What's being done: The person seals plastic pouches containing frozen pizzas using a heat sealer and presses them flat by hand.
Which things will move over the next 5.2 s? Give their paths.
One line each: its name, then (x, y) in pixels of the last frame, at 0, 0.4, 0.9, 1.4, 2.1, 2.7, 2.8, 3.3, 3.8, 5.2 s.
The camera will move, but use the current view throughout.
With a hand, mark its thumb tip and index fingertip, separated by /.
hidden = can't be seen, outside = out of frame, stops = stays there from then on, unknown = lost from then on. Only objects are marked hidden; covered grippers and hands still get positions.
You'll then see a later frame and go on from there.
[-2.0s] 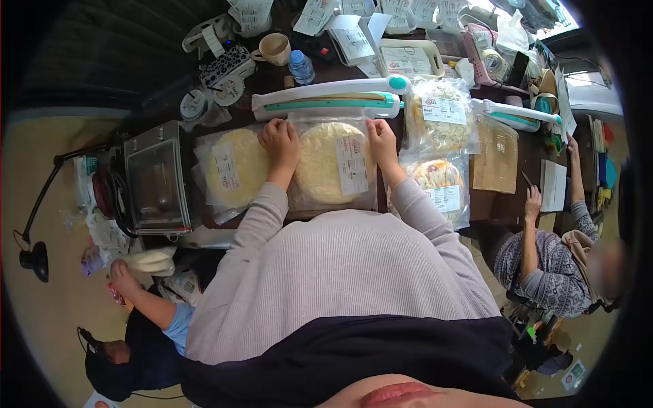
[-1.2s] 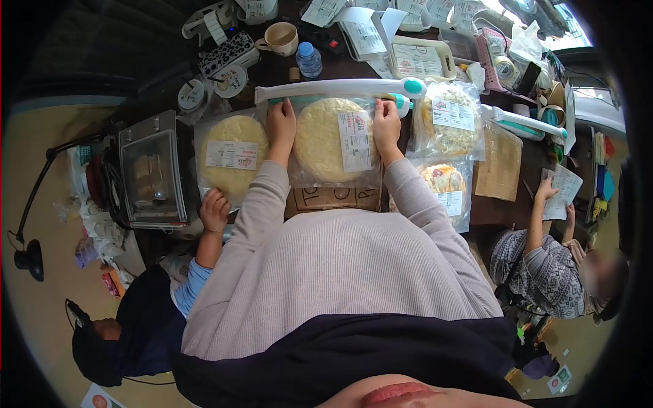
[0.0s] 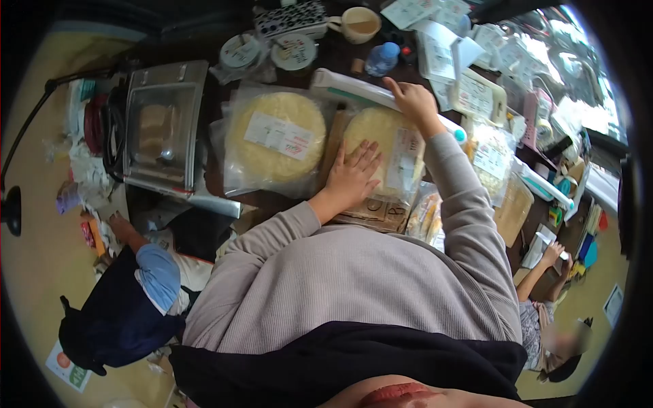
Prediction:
cheese pizza in plastic pouch: (382, 151) (382, 151) (382, 151) (382, 151) (382, 151) (382, 151) (382, 151) (382, 151) (382, 151) (533, 237)
left hand: (377, 182)/(381, 156) (273, 152)/(274, 146) (235, 142)/(225, 131) (230, 157)/(229, 170) (230, 172)/(225, 182) (229, 170)/(222, 174) (232, 171)/(223, 176) (231, 172)/(229, 184) (231, 175)/(233, 186) (209, 163)/(214, 146)
right hand: (386, 80)/(398, 94) (388, 80)/(398, 94) (390, 80)/(400, 94) (387, 80)/(400, 94) (388, 78)/(403, 93) (387, 78)/(403, 93) (388, 79)/(405, 95) (388, 78)/(402, 93) (474, 104)/(455, 98) (545, 272)/(546, 262)

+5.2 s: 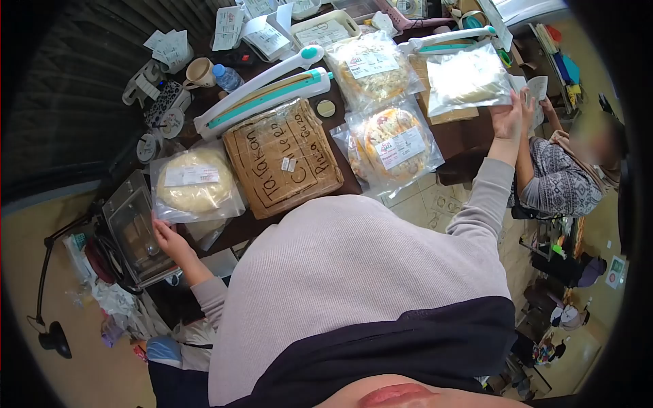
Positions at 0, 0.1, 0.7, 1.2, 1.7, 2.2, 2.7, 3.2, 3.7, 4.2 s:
white and teal heat sealer: (265, 94) (265, 94) (265, 94) (265, 94) (265, 94) (250, 90) (253, 98) (249, 95) (220, 101) (199, 103)
cheese pizza in plastic pouch: (468, 78) (463, 76) (448, 88) stops
cheese pizza in plastic pouch: (195, 182) (189, 186) (273, 200) (292, 140) (279, 139) (274, 133) (271, 136) (264, 131) (240, 136) (240, 136)
left hand: (154, 223)/(155, 212) (144, 222)/(141, 207) (270, 211)/(261, 215) (219, 152)/(245, 151) (229, 131)/(227, 134) (266, 124)/(246, 108) (285, 133)/(268, 111) (273, 168)/(276, 150) unknown
right hand: (511, 91)/(503, 83) (508, 99)/(501, 92) (309, 189)/(276, 152) (321, 85)/(309, 90) (300, 95)/(311, 103) (247, 70)/(259, 70) (233, 87)/(252, 88) stops

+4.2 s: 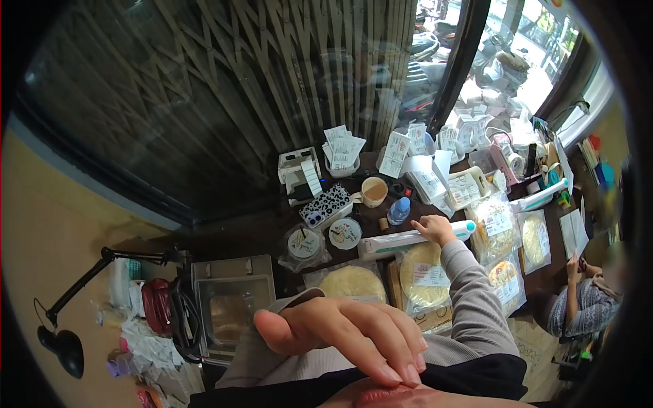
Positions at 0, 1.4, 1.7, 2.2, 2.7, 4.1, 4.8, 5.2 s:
cheese pizza in plastic pouch: (426, 275) (426, 275) (426, 275) (426, 275) (431, 278) (461, 281) (566, 242) (542, 240)
left hand: (238, 298)/(381, 381) (261, 256)/(360, 327) (233, 273)/(318, 339) outside outside unknown
right hand: (413, 223)/(424, 229) (413, 222)/(424, 229) (414, 222)/(425, 228) (424, 249)/(432, 236) (458, 274)/(463, 271) (461, 248)/(457, 251) (573, 224)/(569, 227) (527, 230)/(536, 223)

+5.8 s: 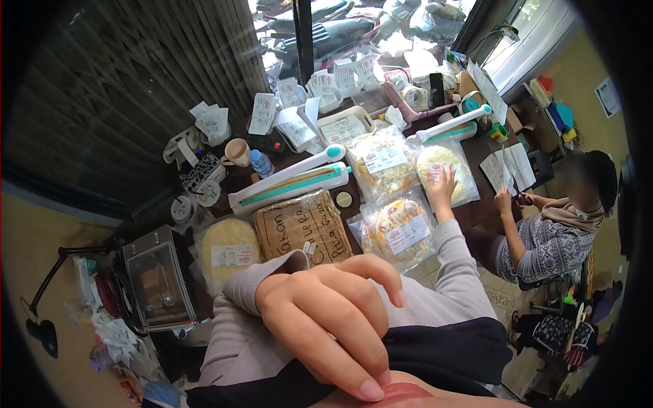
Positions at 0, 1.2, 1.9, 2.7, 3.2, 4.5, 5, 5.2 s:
left hand: (351, 384)/(365, 391) outside outside (183, 358)/(172, 348) (171, 373)/(162, 368) (78, 176)/(74, 175) (77, 211)/(74, 210) (79, 205)/(77, 207)
right hand: (428, 175)/(440, 164) (240, 262)/(240, 241) unknown

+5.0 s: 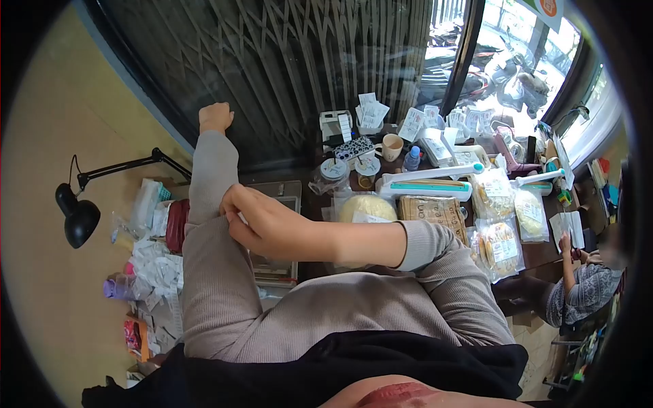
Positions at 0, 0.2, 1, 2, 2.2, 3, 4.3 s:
cheese pizza in plastic pouch: (366, 214) (366, 214) (366, 214) (444, 204) (459, 214) (433, 215) (432, 214)
left hand: (232, 112)/(224, 111) (238, 108)/(229, 110) (322, 179)/(321, 184) (448, 195)/(442, 196) (428, 175)/(434, 185) (402, 185)/(398, 193) (434, 242)/(425, 225)
right hand: (230, 221)/(232, 214) (244, 264)/(243, 271) (359, 251)/(355, 250) (447, 205)/(439, 199) (467, 195)/(461, 200) (457, 190)/(457, 197) (422, 171)/(429, 181)

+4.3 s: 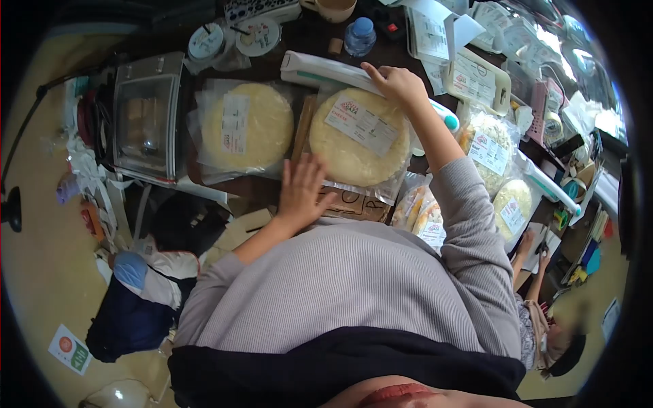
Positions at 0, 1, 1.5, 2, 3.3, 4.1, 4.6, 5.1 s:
white and teal heat sealer: (365, 84) (354, 75) (356, 74) (358, 74) (369, 88) (382, 88) stops
cheese pizza in plastic pouch: (359, 138) (359, 138) (359, 138) (359, 138) (359, 138) (422, 197) (512, 211) (514, 221)
cheese pizza in plastic pouch: (246, 126) (246, 126) (246, 126) (246, 126) (246, 126) (245, 130) (285, 173) (369, 219)
left hand: (330, 190)/(325, 161) (300, 174)/(294, 177) (301, 174)/(294, 177) (301, 175)/(294, 177) (215, 162)/(227, 168) (189, 152)/(196, 140) (217, 196)/(223, 152) (277, 211)/(297, 193)
right hand: (364, 67)/(381, 82) (366, 65)/(381, 72) (367, 65)/(382, 73) (368, 64)/(383, 71) (409, 126)/(417, 118) (484, 240)/(481, 220) (533, 252)/(531, 245) (459, 234)/(452, 188)

